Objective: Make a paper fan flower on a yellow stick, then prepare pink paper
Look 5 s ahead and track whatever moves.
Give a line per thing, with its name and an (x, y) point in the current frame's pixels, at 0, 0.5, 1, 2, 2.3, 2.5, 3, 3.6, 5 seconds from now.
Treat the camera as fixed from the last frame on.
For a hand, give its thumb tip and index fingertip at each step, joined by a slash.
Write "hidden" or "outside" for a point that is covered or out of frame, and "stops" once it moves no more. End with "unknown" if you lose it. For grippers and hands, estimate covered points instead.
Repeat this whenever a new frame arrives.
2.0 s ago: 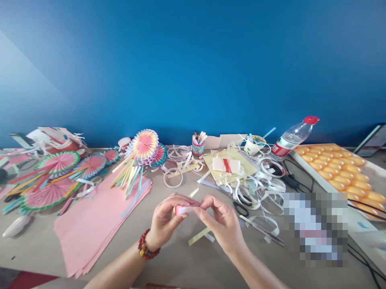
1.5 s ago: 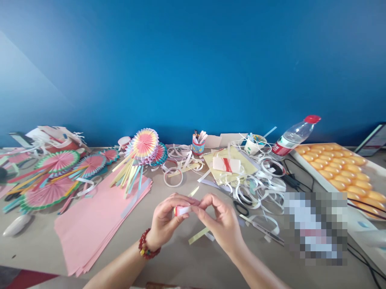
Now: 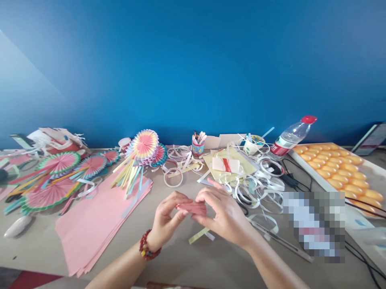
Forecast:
pink pleated paper fan: (192, 209) (196, 209) (201, 213) (196, 206) (194, 202) stops
left hand: (188, 213)/(192, 203) (191, 212)/(197, 205) (194, 210)/(199, 212) (195, 222)/(201, 217) (195, 218)/(199, 213) (195, 217)/(199, 213) (196, 219)/(199, 213) (196, 218)/(199, 214) (196, 218)/(198, 216)
right hand: (194, 214)/(198, 206) (199, 213)/(204, 210) (204, 216)/(210, 215) (205, 211)/(203, 218) (203, 217)/(199, 218) (202, 217)/(199, 220) (201, 218)/(199, 220) (199, 217)/(199, 219) (203, 215)/(200, 220)

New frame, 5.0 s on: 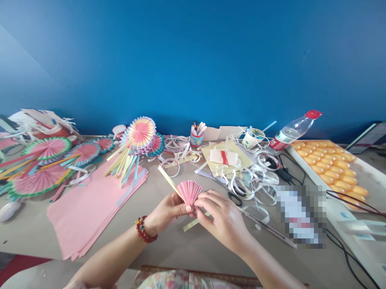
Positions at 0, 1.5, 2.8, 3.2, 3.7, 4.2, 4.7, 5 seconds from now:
pink pleated paper fan: (189, 192) (190, 192) (191, 192) (193, 192) (194, 194) (196, 197) (189, 187) (190, 189)
left hand: (193, 208)/(194, 206) (192, 208)/(195, 204) (193, 206)/(196, 205) (193, 206)/(194, 205) (192, 206)/(192, 206) (193, 209)/(193, 208) (187, 197)/(185, 198) (189, 199)/(187, 200)
right hand: (200, 206)/(196, 211) (199, 206)/(197, 209) (203, 207)/(202, 213) (205, 208)/(205, 211) (215, 199)/(216, 205) (245, 176)/(235, 171) (209, 219)/(204, 220) (203, 219)/(200, 224)

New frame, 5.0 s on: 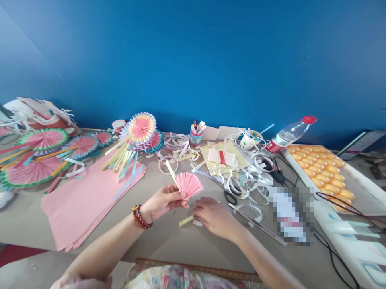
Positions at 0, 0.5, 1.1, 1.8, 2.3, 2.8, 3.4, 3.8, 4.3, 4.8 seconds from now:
pink pleated paper fan: (188, 185) (190, 186) (191, 187) (191, 188) (190, 188) (190, 189) (190, 190) (191, 191) (191, 192) (194, 204)
yellow paper stick: (192, 218) (190, 220) (191, 216) (186, 201) (186, 192) (187, 191) (187, 192) (187, 193) (188, 196) (193, 209)
left hand: (186, 195)/(185, 195) (187, 196)/(188, 196) (188, 197)/(188, 197) (188, 196)/(188, 198) (189, 197)/(186, 201) (189, 198)/(188, 201) (190, 200)/(190, 202) (190, 201)/(192, 203) (191, 205)/(192, 205) (194, 221)/(196, 219)
right hand: (198, 215)/(196, 220) (196, 216)/(196, 218) (208, 212)/(201, 214) (202, 203)/(205, 205) (201, 197)/(205, 199) (201, 196)/(205, 198) (200, 195)/(203, 197) (198, 196)/(203, 196) (197, 197)/(204, 193) (199, 212)/(188, 191)

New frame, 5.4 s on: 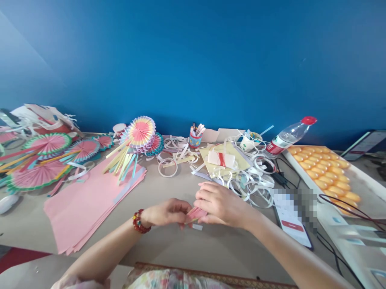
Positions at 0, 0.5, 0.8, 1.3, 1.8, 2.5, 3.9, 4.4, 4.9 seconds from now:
pink pleated paper fan: (196, 214) (197, 207) (197, 208) (199, 204) (195, 191) (200, 184) (203, 166) stops
yellow paper stick: (195, 220) hidden hidden hidden (212, 226) (219, 222) (223, 213) (214, 213) (199, 205)
left hand: (194, 222)/(195, 222) (194, 211)/(200, 203) (194, 213)/(202, 207) (188, 208)/(197, 201) (189, 199)/(190, 185) (186, 186)/(185, 180) (187, 178)/(188, 171) (186, 177)/(187, 170) (188, 180)/(190, 174)
right hand: (199, 221)/(200, 207) (198, 216)/(202, 204) (202, 210)/(204, 208) (203, 212)/(200, 195) (205, 197)/(203, 189) (217, 184)/(214, 173) (213, 186)/(210, 181) (212, 192)/(207, 180) (203, 187)/(197, 183)

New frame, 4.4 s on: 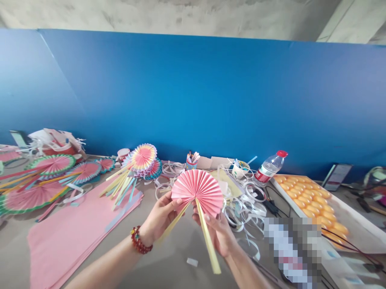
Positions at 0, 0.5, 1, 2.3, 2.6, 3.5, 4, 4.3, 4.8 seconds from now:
pink pleated paper fan: (197, 191) (196, 192) (197, 196) (178, 197) (178, 197) (176, 196) (177, 196) (178, 197) (182, 192)
yellow paper stick: (207, 236) (194, 228) (187, 230) (193, 212) (191, 214) hidden hidden hidden hidden
left hand: (183, 199)/(184, 193) (184, 202)/(186, 197) (188, 208)/(190, 202) (173, 202)/(178, 200) (173, 202)/(178, 198) (172, 203)/(176, 198) (173, 204)/(178, 198) (174, 203)/(178, 198) (170, 200)/(177, 197)
right hand: (205, 213)/(201, 204) (197, 210)/(192, 207) (191, 216)/(190, 205) (194, 220)/(191, 211) (194, 218)/(190, 210) (189, 213)/(187, 214) (189, 208)/(187, 211) (189, 208)/(187, 212) (193, 208)/(191, 213)

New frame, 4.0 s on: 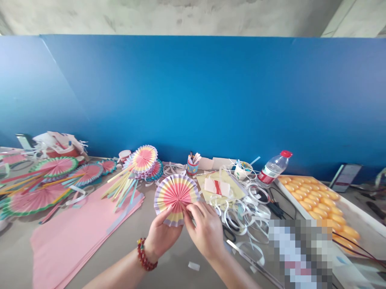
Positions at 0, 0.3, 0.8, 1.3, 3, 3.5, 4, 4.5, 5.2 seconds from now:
pink pleated paper fan: (177, 199) (178, 199) (182, 195) (182, 206) (140, 157) (138, 160) stops
left hand: (173, 206)/(178, 201) (174, 206)/(179, 200) (170, 203)/(177, 200) (171, 202)/(178, 202) (128, 148)/(130, 147) (128, 154)/(129, 152) (134, 166)/(130, 151) (151, 189)/(147, 169) (128, 227)/(128, 208)
right hand: (189, 211)/(188, 214) (190, 211)/(188, 215) (194, 211)/(192, 216) (208, 204)/(203, 198) (185, 159)/(184, 160) (184, 158)/(184, 157) (183, 169)/(183, 166) unknown

